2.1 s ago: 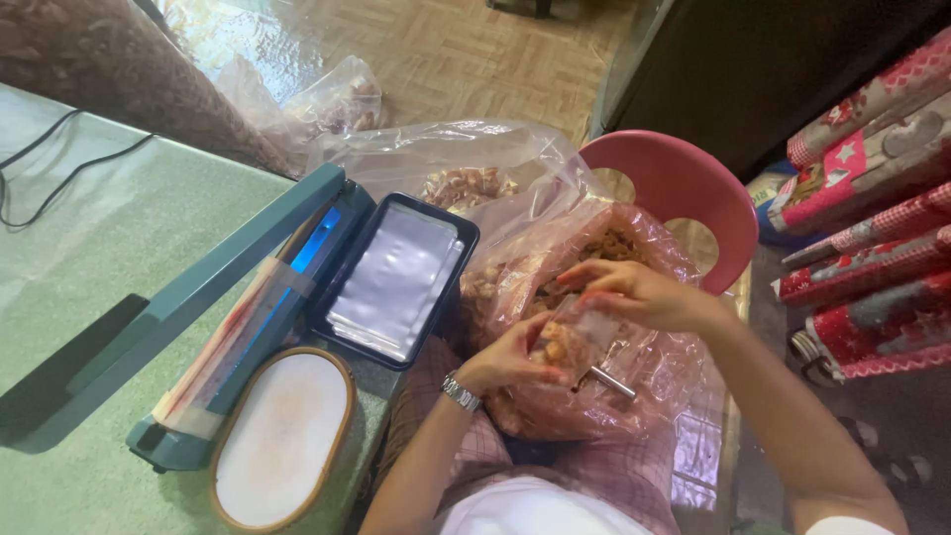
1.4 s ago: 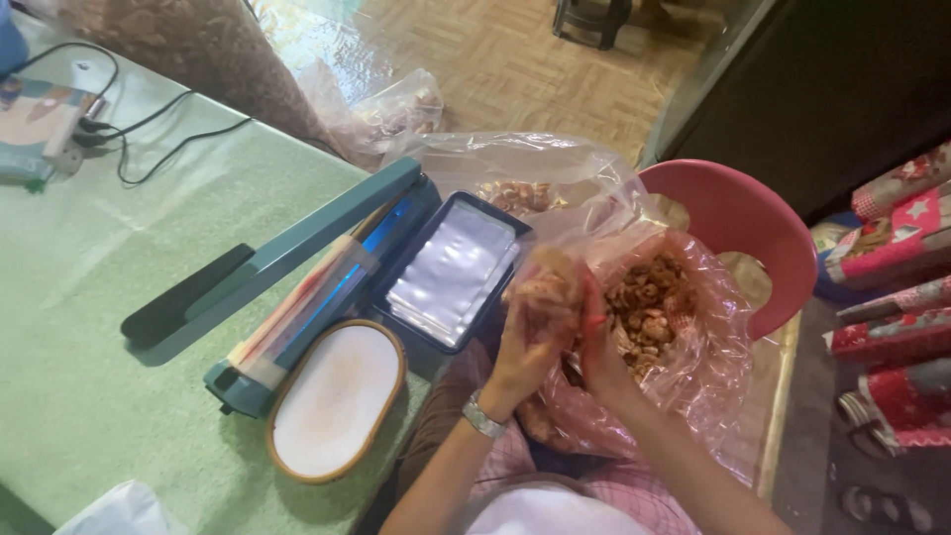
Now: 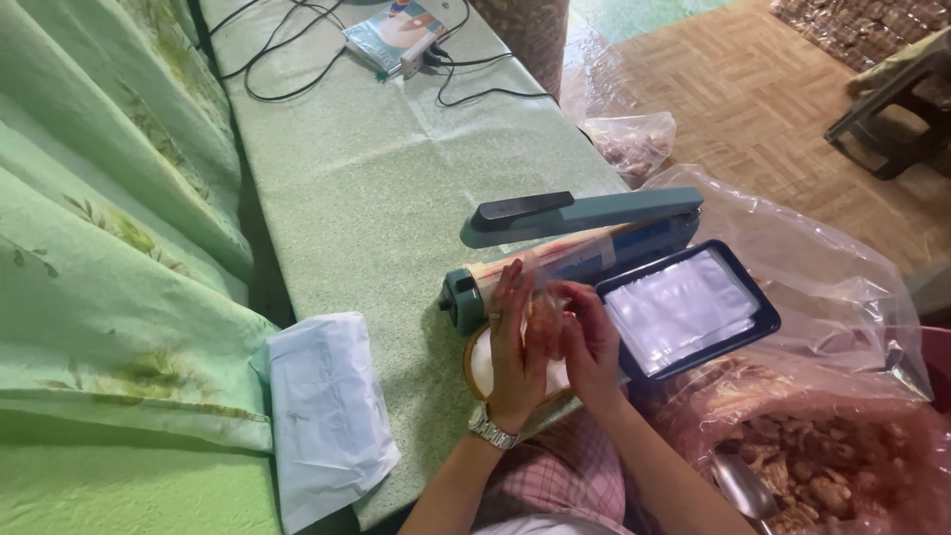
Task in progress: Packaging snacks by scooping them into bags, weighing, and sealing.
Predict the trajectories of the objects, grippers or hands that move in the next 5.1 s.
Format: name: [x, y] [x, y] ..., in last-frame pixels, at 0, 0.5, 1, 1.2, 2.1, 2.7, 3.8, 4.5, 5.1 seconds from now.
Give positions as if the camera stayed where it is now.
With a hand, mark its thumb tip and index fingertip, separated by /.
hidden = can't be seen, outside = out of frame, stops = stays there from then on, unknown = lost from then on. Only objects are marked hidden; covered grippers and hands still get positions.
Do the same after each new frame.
small clear plastic snack bag: [544, 322] [561, 328] [563, 340] [542, 317] [544, 304] [552, 312] stops
left hand: [537, 319]/[532, 273] [563, 298]/[552, 304] [517, 286]/[503, 290] [503, 274]/[490, 269] [505, 241]/[517, 238] [493, 277]/[499, 263] [489, 219]/[478, 194] [494, 215]/[488, 216] [505, 202]/[486, 215]
right hand: [564, 316]/[556, 289] [565, 305]/[562, 297] [575, 288]/[579, 289] [554, 271]/[554, 268] [562, 250]/[556, 246] [556, 118]/[541, 101] [545, 254]/[542, 251] [552, 299]/[553, 299] [553, 293]/[548, 294]

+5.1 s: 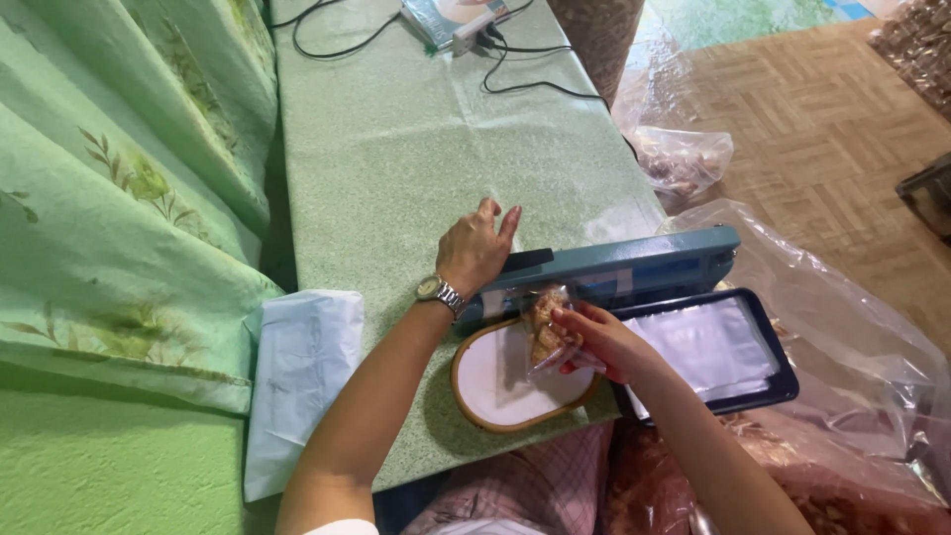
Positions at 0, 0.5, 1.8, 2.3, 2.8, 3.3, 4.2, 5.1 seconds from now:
small clear plastic snack bag: [551, 330] [548, 324] [863, 449] hidden hidden hidden hidden hidden
small clear plastic snack bag: hidden hidden hidden [683, 355] [678, 352] [727, 370] [682, 447] hidden
metal scoop: hidden hidden outside outside outside outside outside [692, 530]
teal heat sealer with hinged arm: [597, 278] [602, 275] [571, 272] stops
left hand: [521, 210]/[501, 218] [534, 219]/[511, 220] [683, 384]/[686, 347] [627, 369]/[645, 359] [614, 365]/[625, 359] [680, 361]/[701, 351] [665, 451]/[674, 460] [616, 474]/[622, 469]
right hand: [556, 312]/[551, 310] [554, 311]/[552, 303] [805, 445]/[903, 435] [633, 402]/[646, 385] [644, 384]/[647, 384] [815, 451]/[822, 427] outside outside

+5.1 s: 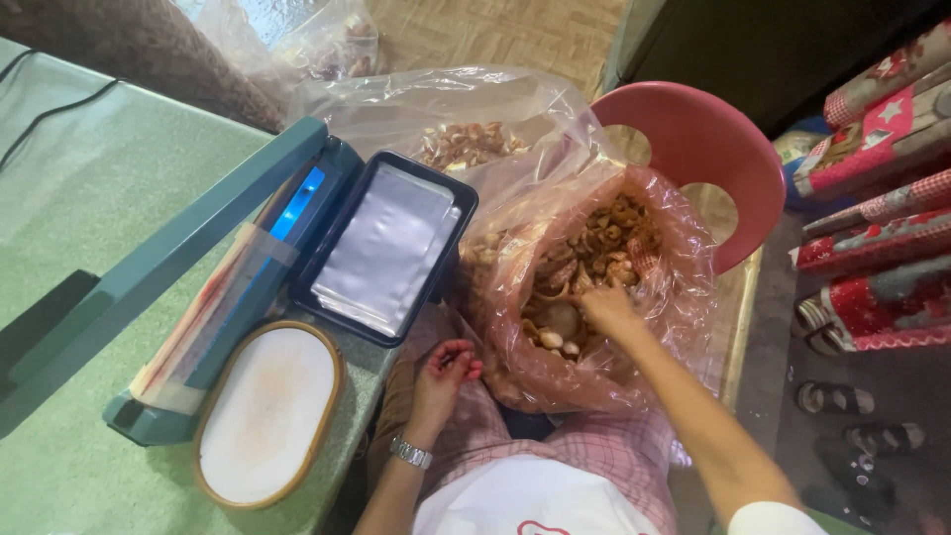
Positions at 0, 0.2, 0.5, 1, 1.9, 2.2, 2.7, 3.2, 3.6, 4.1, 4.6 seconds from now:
small clear plastic snack bag: hidden hidden hidden [464, 348] [552, 290] [578, 291] [585, 297] [555, 287] [566, 295] [564, 319] [528, 278]
metal scoop: [557, 318] [546, 317] [554, 322] [558, 321] [612, 308] [620, 297] [638, 293] [566, 330] [566, 338] stops
left hand: [467, 354]/[468, 345] [469, 352]/[468, 345] [474, 349]/[473, 342] [471, 350]/[471, 343] [554, 301]/[556, 293] [576, 292]/[578, 287] [575, 289]/[575, 283] [548, 267]/[547, 259] [554, 281]/[542, 227] [555, 370]/[573, 281] [495, 316]/[430, 236]
right hand: [589, 318]/[584, 314] [569, 319]/[555, 309] [571, 326]/[552, 312] [585, 331]/[569, 312] [669, 336]/[656, 304] [673, 324]/[662, 300] [688, 304]/[680, 303] [606, 341]/[599, 297] [578, 304]/[582, 296] [580, 300]/[586, 224] [493, 335]/[558, 230]

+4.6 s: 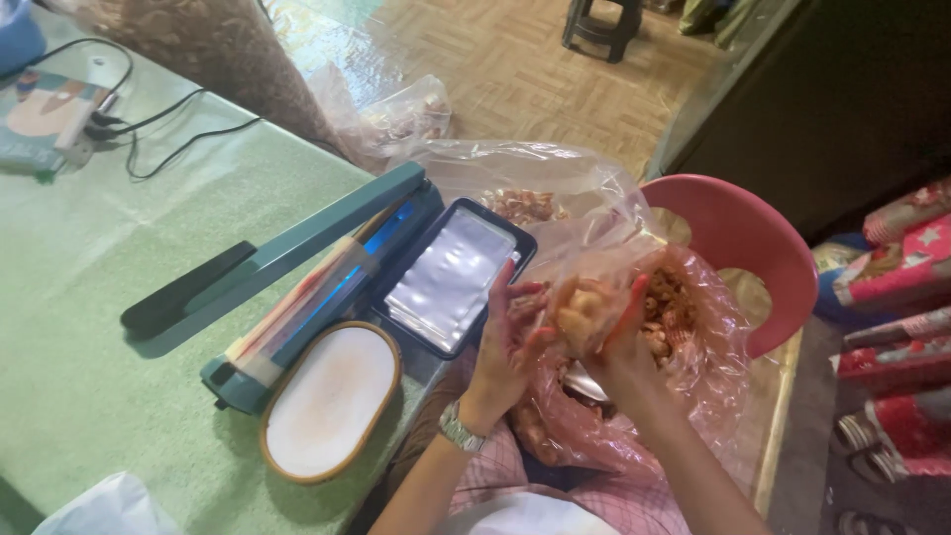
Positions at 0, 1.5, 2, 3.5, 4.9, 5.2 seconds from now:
small clear plastic snack bag: [584, 309] [338, 397] [340, 356] [269, 377] [335, 363] [318, 362]
left hand: [555, 333]/[506, 262] [277, 353]/[297, 311] [308, 363]/[305, 330] [254, 427]/[254, 321] [281, 331]/[256, 335] [279, 322]/[244, 332]
right hand: [548, 354]/[614, 274] [362, 436]/[326, 346] [402, 309]/[365, 293] [330, 349]/[302, 317] [332, 309]/[328, 294] [304, 296]/[297, 293]

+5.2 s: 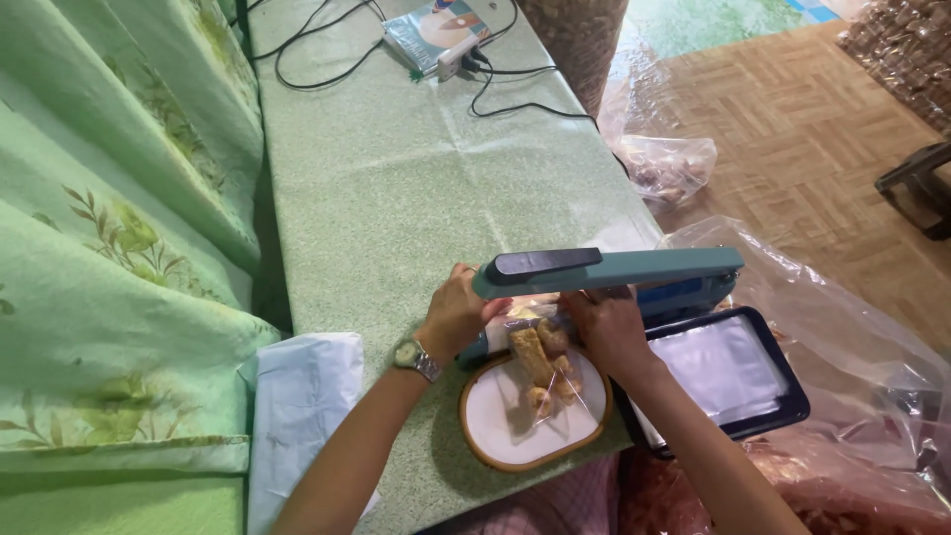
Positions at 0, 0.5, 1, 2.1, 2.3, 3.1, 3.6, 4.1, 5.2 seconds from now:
small clear plastic snack bag: [542, 366] [548, 364] [550, 371] [548, 369] [548, 369] [547, 357] [546, 354] [549, 355] outside
teal heat sealer with hinged arm: [606, 293] [606, 293] [595, 301] [601, 304] [604, 304] [602, 301] [601, 302] [603, 304] [583, 301]
left hand: [516, 301]/[483, 287] [511, 311]/[518, 304] [509, 297]/[518, 288] [517, 268]/[504, 262] [519, 259]/[505, 255] [523, 251]/[506, 261] [519, 250]/[503, 261] [534, 250]/[518, 251] [691, 447]/[689, 389]
right hand: [562, 300]/[557, 294] [567, 327]/[562, 321] [472, 253]/[486, 207] [496, 232]/[512, 184] [551, 221]/[529, 182] [555, 345]/[553, 343] [551, 343]/[548, 340] [556, 348]/[554, 338] outside

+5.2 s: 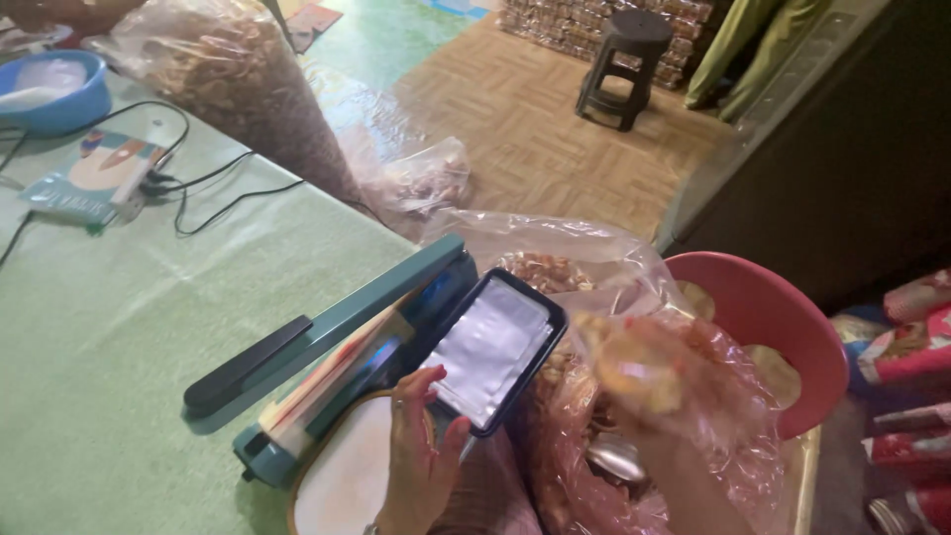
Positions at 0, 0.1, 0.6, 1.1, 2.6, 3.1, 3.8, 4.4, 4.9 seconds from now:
small clear plastic snack bag: [630, 366] [603, 288] hidden hidden hidden hidden hidden hidden hidden
small clear plastic snack bag: hidden hidden [486, 346] [490, 360] [519, 451] [524, 459] [529, 435] [535, 411] [602, 410]
metal scoop: [617, 456] [617, 456] [617, 456] [617, 456] [610, 428] [597, 445] [611, 446] [627, 438] [664, 428]
left hand: [462, 420]/[444, 372] [455, 410]/[443, 383] [448, 396]/[459, 352] [460, 372]/[464, 370] [533, 472]/[532, 464] [533, 476]/[531, 469] [542, 457]/[547, 453] [557, 440]/[567, 437] [603, 413]/[603, 408]
right hand: [680, 392]/[628, 330] [606, 299]/[627, 262] [475, 396]/[469, 382] [491, 364]/[485, 362] [650, 468]/[640, 435] [607, 461]/[609, 440] [634, 436]/[617, 443] [673, 462]/[652, 442] [725, 483]/[709, 447]

